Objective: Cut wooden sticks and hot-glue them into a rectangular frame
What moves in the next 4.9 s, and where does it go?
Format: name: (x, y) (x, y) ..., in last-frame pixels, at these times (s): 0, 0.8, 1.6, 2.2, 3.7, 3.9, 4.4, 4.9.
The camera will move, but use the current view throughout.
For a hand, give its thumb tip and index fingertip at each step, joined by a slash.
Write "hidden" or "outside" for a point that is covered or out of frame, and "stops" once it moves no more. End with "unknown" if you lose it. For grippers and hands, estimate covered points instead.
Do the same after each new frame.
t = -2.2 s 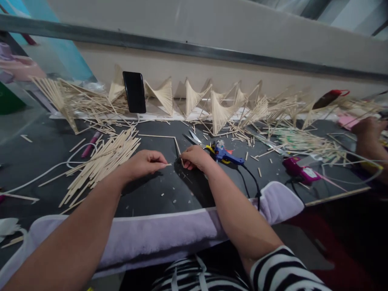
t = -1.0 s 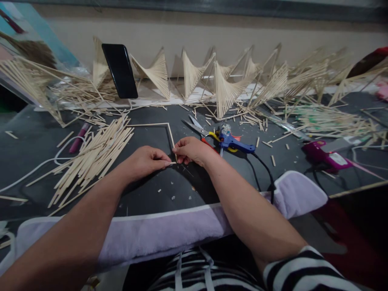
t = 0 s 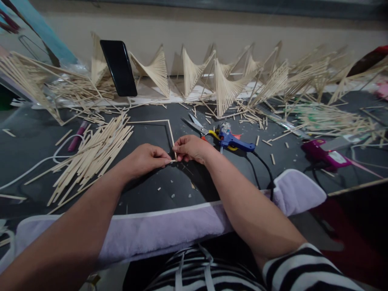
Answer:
single wooden stick: (153, 163) (152, 163) (152, 163) (152, 164) (146, 165) stops

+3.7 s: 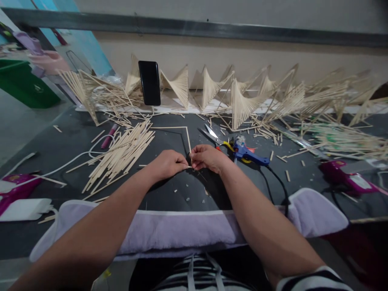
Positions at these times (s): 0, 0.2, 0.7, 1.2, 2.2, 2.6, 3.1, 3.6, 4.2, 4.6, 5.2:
right hand: (189, 157)/(193, 156) (189, 157)/(192, 156) (189, 157)/(192, 156) (189, 157)/(192, 156) (189, 157)/(192, 156) (189, 157)/(192, 156) (189, 157)/(192, 156) (188, 157)/(191, 156) (188, 157)/(191, 156) (188, 157)/(190, 156) (191, 166)/(191, 162)

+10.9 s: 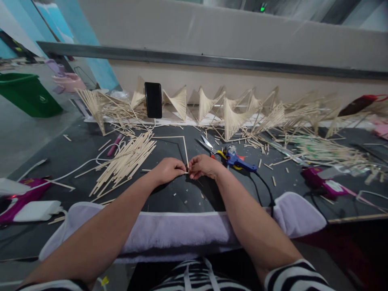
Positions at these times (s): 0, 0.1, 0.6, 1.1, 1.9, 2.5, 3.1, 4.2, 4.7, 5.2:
left hand: (184, 172)/(186, 173) (184, 172)/(186, 173) (184, 172)/(186, 173) (184, 172)/(186, 174) (184, 172)/(186, 174) (184, 172)/(186, 174) (184, 172)/(186, 174) (184, 172)/(185, 173) (184, 172)/(186, 173) (181, 159)/(183, 161)

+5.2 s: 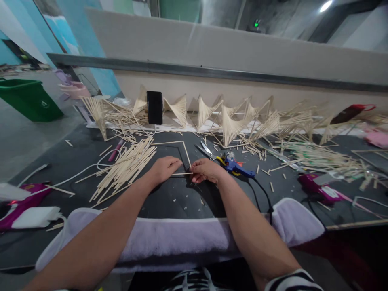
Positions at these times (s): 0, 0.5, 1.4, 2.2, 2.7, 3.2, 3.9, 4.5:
L-shaped glued stick frame: (182, 142) (188, 131) (191, 131) (170, 139) (155, 156) (147, 157) stops
single wooden stick: (172, 175) (181, 168) (189, 168) (183, 183) (181, 183) (188, 185) (204, 180) (200, 182)
left hand: (181, 165)/(183, 168) (151, 151)/(154, 146) (170, 165)/(170, 157) (174, 164)/(175, 164) (191, 161)/(189, 163) (180, 158)/(181, 156) (181, 158)/(181, 159) (182, 163)/(181, 164)
right hand: (189, 171)/(192, 171) (198, 159)/(200, 160) (209, 157)/(209, 158) (197, 163)/(197, 164) (195, 161)/(194, 160) (186, 161)/(186, 162) (190, 157)/(191, 164) (184, 164)/(186, 163)

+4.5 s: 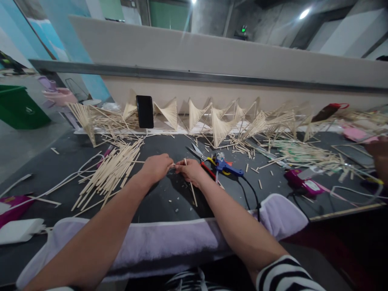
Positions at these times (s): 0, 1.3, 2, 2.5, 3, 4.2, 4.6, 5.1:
single wooden stick: (191, 184) (193, 185) (196, 187) (194, 183) (192, 180) (188, 181) (171, 178) (168, 163)
left hand: (173, 166)/(172, 167) (177, 166)/(180, 167) (177, 173)/(178, 176) (175, 173)/(175, 174) (174, 172)/(175, 174) (173, 163)/(174, 162) (182, 169)/(182, 165) (174, 163)/(174, 161)
right hand: (174, 166)/(177, 166) (174, 176)/(175, 175) (176, 184)/(177, 188) (177, 180)/(178, 184) (183, 175)/(180, 178) (182, 160)/(184, 160) (185, 157)/(186, 157) (224, 169)/(222, 160)

